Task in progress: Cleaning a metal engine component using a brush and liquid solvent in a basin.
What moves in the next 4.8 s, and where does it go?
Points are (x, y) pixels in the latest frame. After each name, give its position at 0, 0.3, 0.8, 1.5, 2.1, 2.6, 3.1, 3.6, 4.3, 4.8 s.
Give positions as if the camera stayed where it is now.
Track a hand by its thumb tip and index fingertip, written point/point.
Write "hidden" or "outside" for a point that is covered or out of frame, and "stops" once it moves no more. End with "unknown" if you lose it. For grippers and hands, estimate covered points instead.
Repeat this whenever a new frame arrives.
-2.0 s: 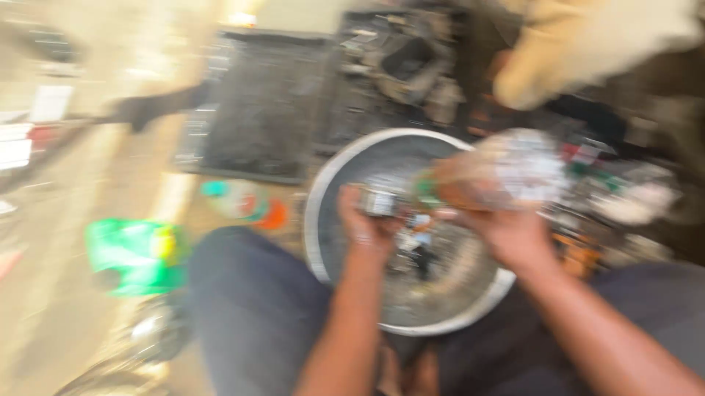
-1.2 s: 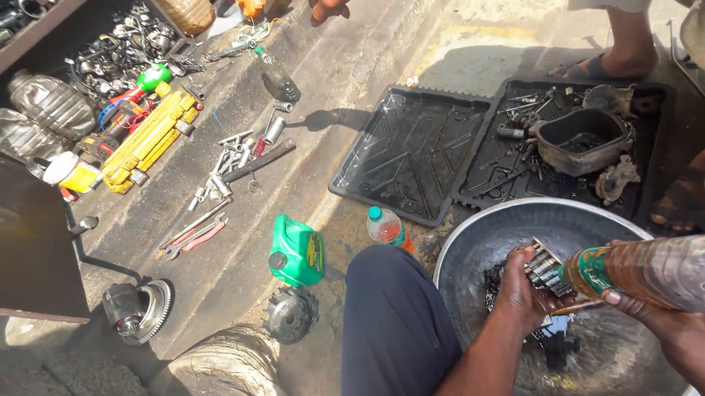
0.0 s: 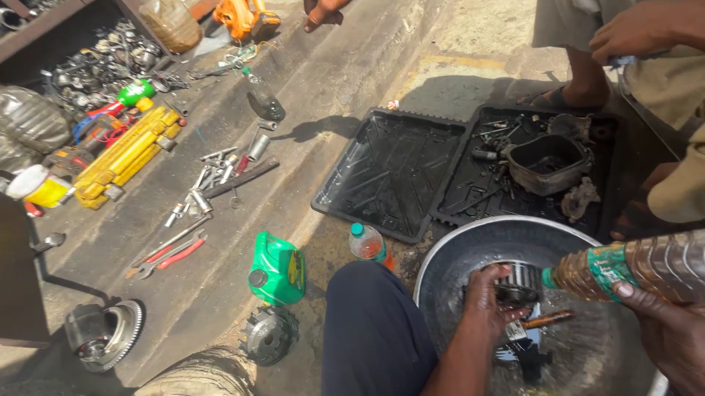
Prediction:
dirty brownish plastic solvent bottle: (637, 272) (665, 265) (659, 273) (646, 275) (641, 282) (631, 280) (625, 278) (623, 280) (637, 257) (643, 252)
silver splined clutch hub: (518, 283) (506, 271) (513, 282) (513, 275) (532, 281) (534, 282) (523, 296) (524, 289) (507, 288) (506, 281)
left hand: (506, 269)/(502, 263) (486, 247)/(499, 260) (497, 255)/(506, 269) (509, 257)/(502, 269) (562, 297)/(501, 276) (561, 309)/(506, 276) (556, 317)/(513, 285) (547, 305)/(510, 295) (488, 254)/(497, 265) (483, 250)/(491, 258)
right hand: (624, 285)/(630, 252) (614, 292)/(640, 255) (601, 295)/(626, 259) (594, 301)/(613, 271) (601, 301)/(604, 276) (588, 298)/(599, 276) (580, 304)/(592, 286) (582, 308)/(598, 291) (577, 284)/(607, 247) (581, 282)/(607, 245)

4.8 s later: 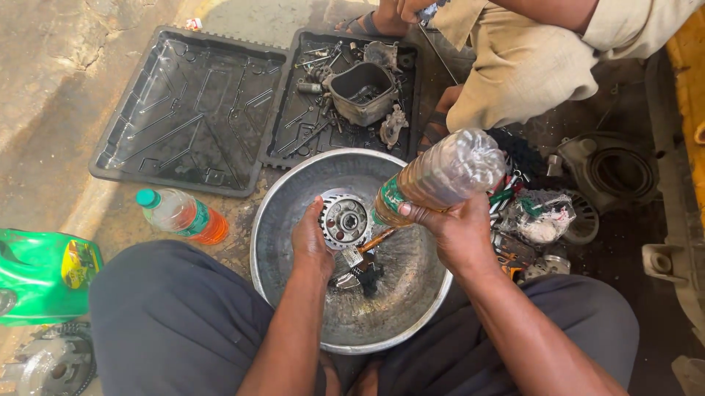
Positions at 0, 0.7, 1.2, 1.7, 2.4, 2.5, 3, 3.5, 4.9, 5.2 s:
dirty brownish plastic solvent bottle: (438, 179) (456, 190) (522, 220) (515, 285) (504, 284) (505, 284) (515, 262) stops
silver splined clutch hub: (345, 221) (356, 224) (363, 252) (360, 250) (346, 219) (337, 208) (241, 144) (245, 150) (252, 156) (252, 156)
paintbrush with orange handle: (361, 251) (361, 251) (361, 251) (361, 251) (361, 251) (361, 251) (361, 251) (379, 237) (410, 225) (410, 246)
round metal clutch pressure plate: hidden hidden (371, 227) (371, 227) (371, 227) (371, 227) (371, 227) (371, 227) (354, 216) (363, 225)
left hand: (319, 196)/(329, 202) (369, 226)/(359, 221) (363, 250)/(352, 240) (352, 245)/(346, 238) (344, 219)/(336, 224) (336, 209)/(331, 214) (230, 150)/(241, 153) (239, 161)/(247, 156) (385, 211)/(358, 202) (372, 193)/(366, 191)
right hand: (399, 212)/(415, 174) (475, 169)/(457, 174) (513, 205)/(519, 215) (498, 287)/(510, 280) (481, 287)/(486, 272) (483, 288)/(483, 276) (477, 249)/(496, 229) (415, 235)/(403, 218) (420, 231)/(425, 220) (403, 253)/(398, 242)

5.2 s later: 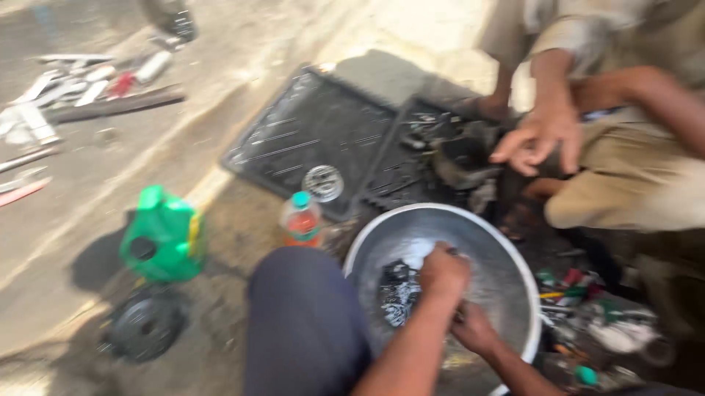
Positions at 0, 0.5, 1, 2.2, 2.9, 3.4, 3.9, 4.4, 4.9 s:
paintbrush with orange handle: (457, 316) (485, 309) (467, 289) (458, 297) (473, 282) (461, 289) (455, 282) (452, 281) (468, 280)
round metal clutch pressure plate: (427, 279) (438, 300) (419, 305) (418, 305) (413, 295) (412, 301) (417, 304) (419, 304) (407, 289)
left hand: (463, 256)/(453, 252) (426, 274)/(429, 275) (420, 265)/(421, 274) (420, 263)/(410, 270) (408, 257)/(407, 266) (410, 270)/(411, 276) (413, 265)/(407, 280) (415, 266)/(404, 280) (406, 253)/(412, 267)
right hand: (445, 319)/(442, 306) (489, 314)/(483, 308) (478, 297)/(476, 290) (475, 305)/(471, 298) (473, 284)/(472, 274) (468, 291)/(464, 276) (460, 288)/(456, 273) (457, 287)/(451, 270) (462, 280)/(463, 276)

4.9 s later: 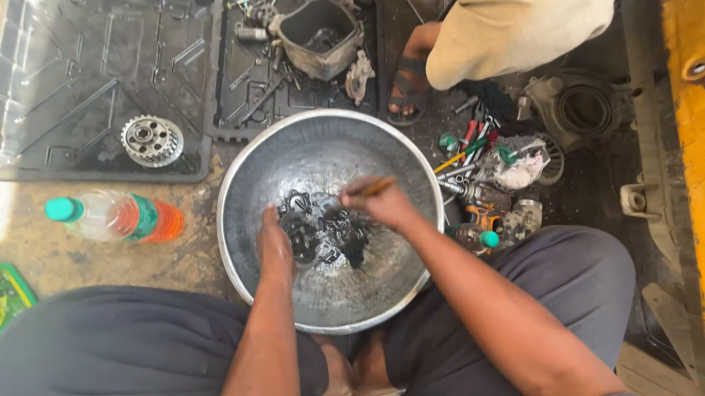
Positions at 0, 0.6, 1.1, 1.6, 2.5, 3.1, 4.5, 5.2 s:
paintbrush with orange handle: (355, 196) (342, 201) (344, 207) (343, 212) (336, 210) (333, 214) (329, 199) (330, 211)
round metal clutch pressure plate: (298, 239) (312, 241) (314, 239) (312, 243) (317, 250) (319, 252) (302, 236) (311, 246)
left hand: (274, 208)/(293, 214) (289, 210)/(294, 216) (286, 210)/(294, 222) (287, 208)/(295, 226) (284, 216)/(296, 223) (292, 219)/(303, 219) (270, 204)/(280, 213) (282, 210)/(286, 222)
right hand: (343, 207)/(344, 199) (342, 208)/(337, 200) (339, 211)/(337, 204) (338, 214)/(337, 205) (326, 211)/(324, 206) (329, 219)/(321, 207) (323, 198)/(318, 193) (318, 211)/(318, 203)

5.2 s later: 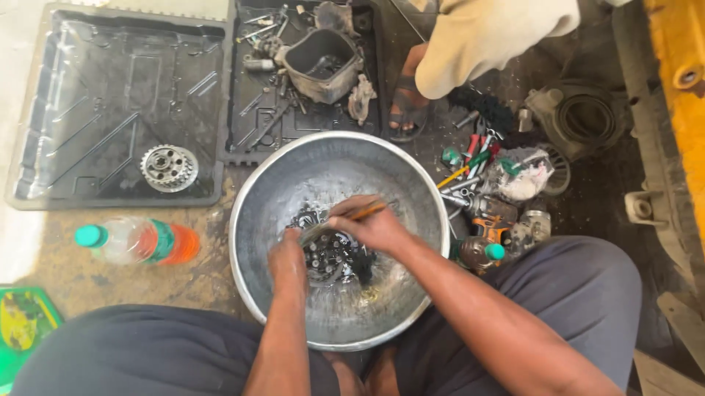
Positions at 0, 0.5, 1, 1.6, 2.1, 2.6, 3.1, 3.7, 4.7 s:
paintbrush with orange handle: (339, 222) (339, 208) (354, 206) (329, 220) (330, 217) (350, 217) (323, 223) (322, 229) (349, 236)
round metal clutch pressure plate: (323, 259) (313, 248) (304, 241) (314, 253) (309, 248) (293, 250) (311, 258) (312, 262) (292, 246)
left hand: (295, 224)/(299, 236) (288, 215)/(296, 224) (279, 221)/(287, 226) (279, 219)/(293, 236) (276, 222)/(291, 229) (259, 232)/(271, 235) (273, 228)/(287, 238) (282, 231)/(295, 238) (272, 226)/(273, 232)
right hand: (328, 223)/(329, 216) (326, 213)/(328, 206) (342, 208)/(344, 205) (322, 221)/(327, 212) (318, 221)/(321, 212) (343, 220)/(344, 223) (315, 221)/(315, 219) (312, 232)/(313, 226) (342, 242)/(343, 236)

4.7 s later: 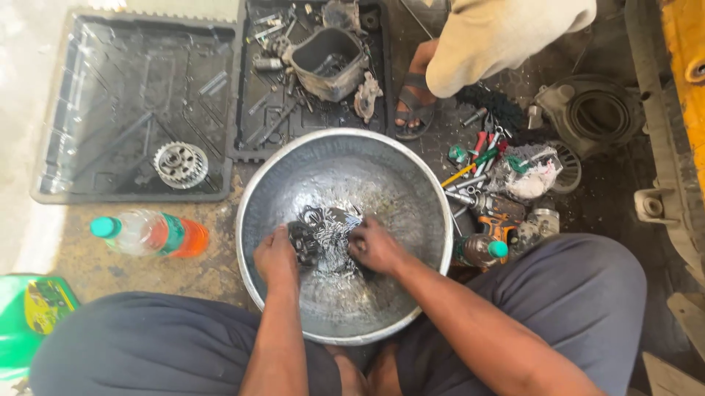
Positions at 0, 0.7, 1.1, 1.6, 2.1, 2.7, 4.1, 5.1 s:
paintbrush with orange handle: (358, 236) (338, 216) (333, 223) (331, 223) (330, 225) (342, 218) (330, 217) (333, 215)
round metal clutch pressure plate: (302, 245) (310, 253) (316, 254) (314, 251) (311, 250) (305, 257) (316, 246) (310, 249)
left hand: (282, 226)/(284, 231) (283, 223)/(296, 233) (284, 224)/(291, 234) (283, 221)/(296, 225) (279, 227)/(292, 233) (283, 224)/(293, 234) (283, 221)/(298, 231) (287, 220)/(300, 227)
right hand: (351, 243)/(352, 236) (328, 217)/(330, 213) (325, 221)/(328, 216) (322, 219)/(322, 217) (321, 224)/(327, 219) (340, 214)/(344, 212) (329, 219)/(328, 211) (330, 222)/(331, 213)

